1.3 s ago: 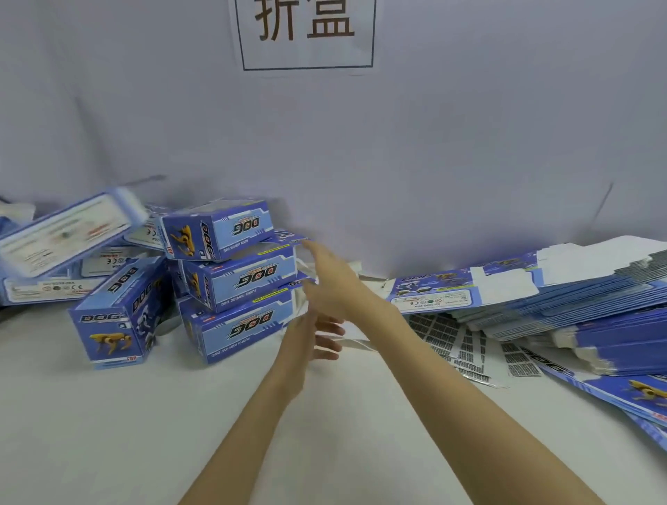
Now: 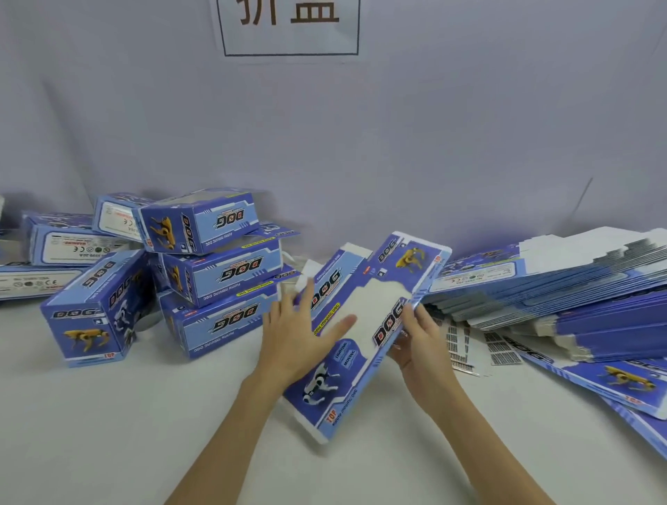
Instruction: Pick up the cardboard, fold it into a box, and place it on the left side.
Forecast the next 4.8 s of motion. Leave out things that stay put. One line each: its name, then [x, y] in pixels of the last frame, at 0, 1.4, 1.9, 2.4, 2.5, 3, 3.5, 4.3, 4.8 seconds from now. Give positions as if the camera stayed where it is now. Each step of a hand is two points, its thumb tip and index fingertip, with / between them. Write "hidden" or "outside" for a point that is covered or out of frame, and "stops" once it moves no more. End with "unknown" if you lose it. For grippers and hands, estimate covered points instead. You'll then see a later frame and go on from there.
blue DOG toy cardboard box: [360, 328] [383, 328] [376, 325] [370, 323] [369, 317] [320, 277] [345, 295] [353, 301] [367, 318]
left hand: [350, 313]/[311, 275] [357, 374]/[365, 314] unknown
right hand: [401, 304]/[387, 295] [446, 314]/[442, 306] unknown

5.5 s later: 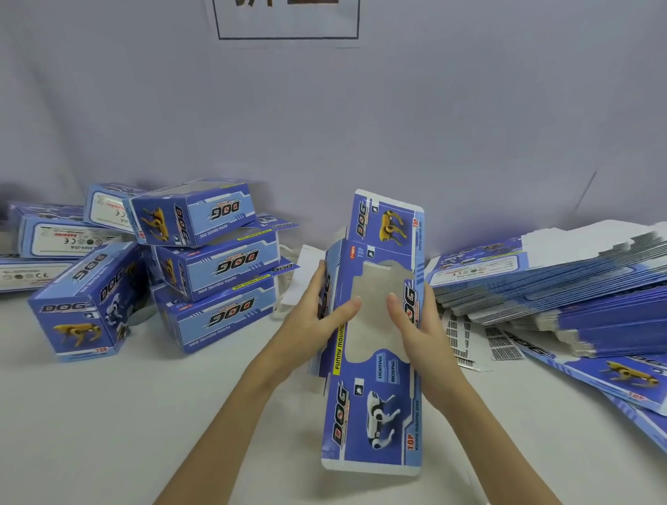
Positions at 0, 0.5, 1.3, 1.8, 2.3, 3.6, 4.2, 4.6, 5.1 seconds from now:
blue DOG toy cardboard box: [373, 325] [357, 333] [356, 346] [359, 353] [328, 368] [339, 334] [368, 336] [358, 363] [362, 365]
left hand: [358, 297]/[334, 259] [333, 304]/[336, 282] [332, 278]/[311, 252] [348, 289]/[347, 265] [322, 301]/[320, 290] [308, 263]/[341, 282] [329, 281]/[337, 285] [347, 294]/[345, 298] [348, 299]/[340, 299]
right hand: [388, 294]/[400, 270] [393, 293]/[402, 261] [385, 296]/[382, 265] [390, 301]/[391, 276] [368, 309]/[367, 299] [380, 303]/[375, 280] [400, 294]/[370, 293] [395, 292]/[376, 304] [394, 291]/[396, 312]

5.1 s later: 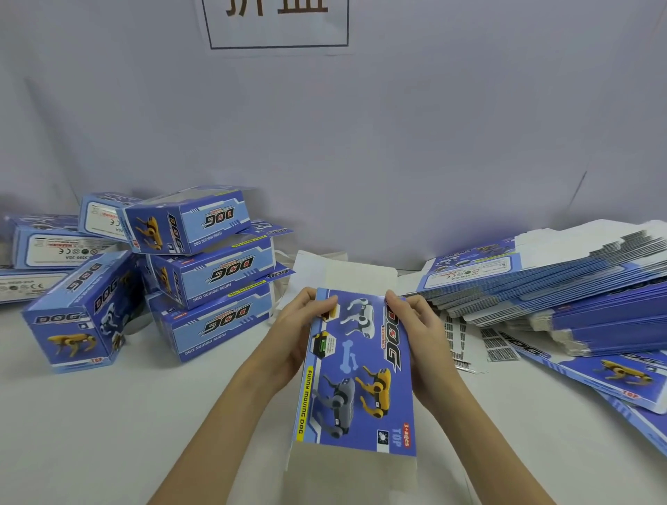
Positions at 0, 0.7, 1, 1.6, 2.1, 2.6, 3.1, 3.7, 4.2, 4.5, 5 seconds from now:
blue DOG toy cardboard box: [356, 370] [355, 371] [356, 375] [352, 387] [349, 374] [368, 311] [360, 314] [330, 313] [330, 315] [328, 317] [323, 306]
left hand: [341, 304]/[334, 304] [332, 293]/[339, 303] [333, 300]/[336, 303] [339, 302]/[337, 314] [336, 286]/[339, 290] [388, 370]/[363, 273] [392, 374]/[371, 275] [389, 346]/[343, 251] [394, 355]/[356, 258] [395, 358]/[358, 262] [390, 330]/[333, 243]
right hand: [387, 295]/[390, 316] [396, 290]/[370, 295] [393, 294]/[377, 294] [380, 309]/[369, 317] [378, 302]/[367, 309] [420, 289]/[421, 275] [411, 289]/[416, 249] [377, 298]/[380, 257] [386, 296]/[384, 259] [386, 295]/[380, 259] [388, 300]/[406, 253]

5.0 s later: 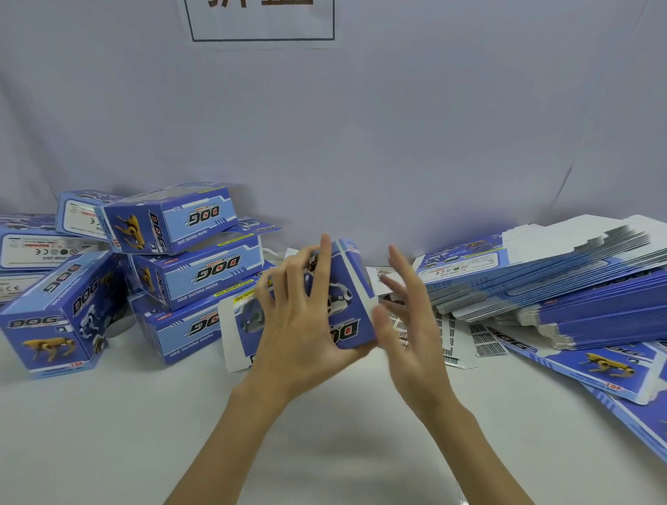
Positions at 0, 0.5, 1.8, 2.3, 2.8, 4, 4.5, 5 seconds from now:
blue DOG toy cardboard box: [311, 305] [310, 303] [310, 303] [320, 318] [331, 285] [358, 315] [364, 329] [336, 307]
left hand: [379, 328]/[320, 240] [370, 324]/[313, 242] [365, 326]/[326, 241] [376, 342]/[348, 257] [371, 322]/[312, 238] [336, 291]/[315, 250] [346, 302]/[334, 268] [315, 281]/[319, 262]
right hand: [376, 298]/[395, 250] [353, 315]/[363, 267] [341, 318]/[365, 257] [361, 307]/[371, 257] [345, 317]/[370, 257] [389, 295]/[405, 252] [380, 297]/[392, 277] [337, 317]/[374, 261]

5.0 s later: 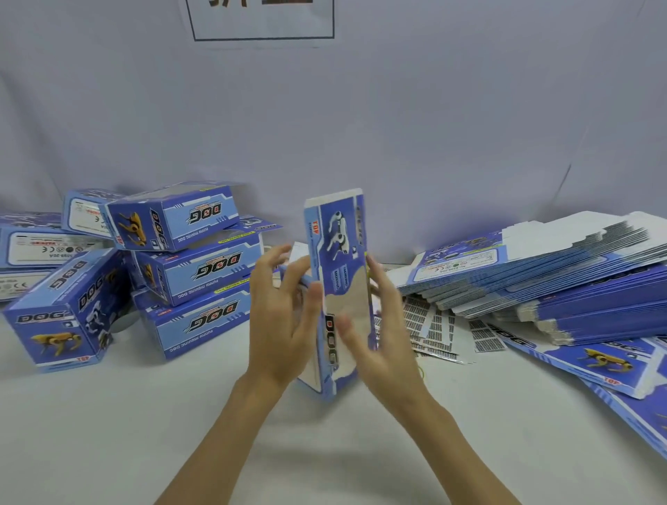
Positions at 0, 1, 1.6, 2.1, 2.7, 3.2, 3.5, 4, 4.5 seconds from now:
blue DOG toy cardboard box: [336, 302] [355, 334] [357, 335] [355, 335] [333, 317] [332, 276] [338, 222] outside outside
left hand: [314, 277]/[319, 258] [352, 300]/[315, 277] [334, 289]/[335, 272] [334, 288]/[338, 273] [348, 292]/[325, 257] [320, 276]/[301, 258] [243, 275]/[285, 288] [258, 283]/[297, 305] [273, 284]/[307, 309]
right hand: [336, 312]/[373, 257] [383, 288]/[386, 277] [397, 291]/[386, 275] [397, 289]/[383, 271] [385, 287]/[373, 270] [356, 308]/[374, 269] [374, 256]/[382, 254] [339, 283]/[333, 235] [427, 299]/[420, 283]

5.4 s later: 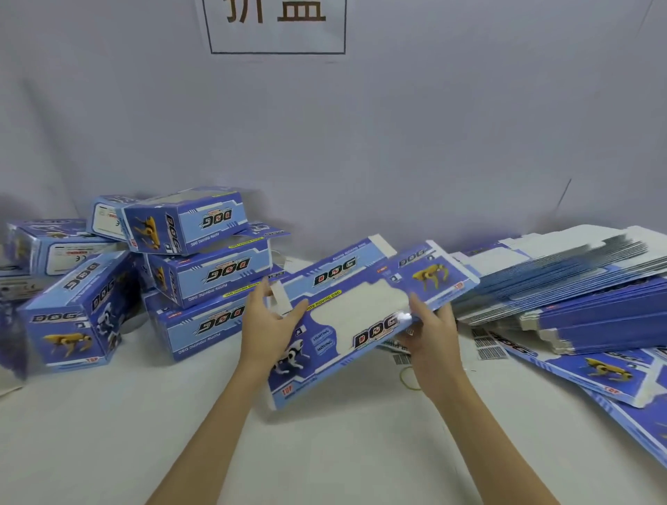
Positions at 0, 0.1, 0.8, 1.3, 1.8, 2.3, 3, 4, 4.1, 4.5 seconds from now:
blue DOG toy cardboard box: [365, 312] [368, 317] [346, 312] [338, 367] [338, 343] [322, 320] [330, 317] [351, 316] [363, 310] [361, 324]
left hand: [305, 300]/[271, 275] [309, 306]/[289, 295] [285, 312]/[285, 311] [286, 310]/[284, 293] [352, 359]/[342, 276] [343, 296]/[315, 268] [354, 357]/[361, 285] [325, 274]/[318, 274] [329, 279]/[317, 265] [337, 304]/[342, 303]
right hand: [410, 297]/[413, 285] [418, 287]/[419, 290] [461, 276]/[393, 281] [429, 298]/[386, 334] [413, 298]/[376, 337] [403, 302]/[379, 322] [395, 309]/[370, 338] [381, 295]/[377, 268] [391, 291]/[387, 270] [391, 289]/[400, 263]

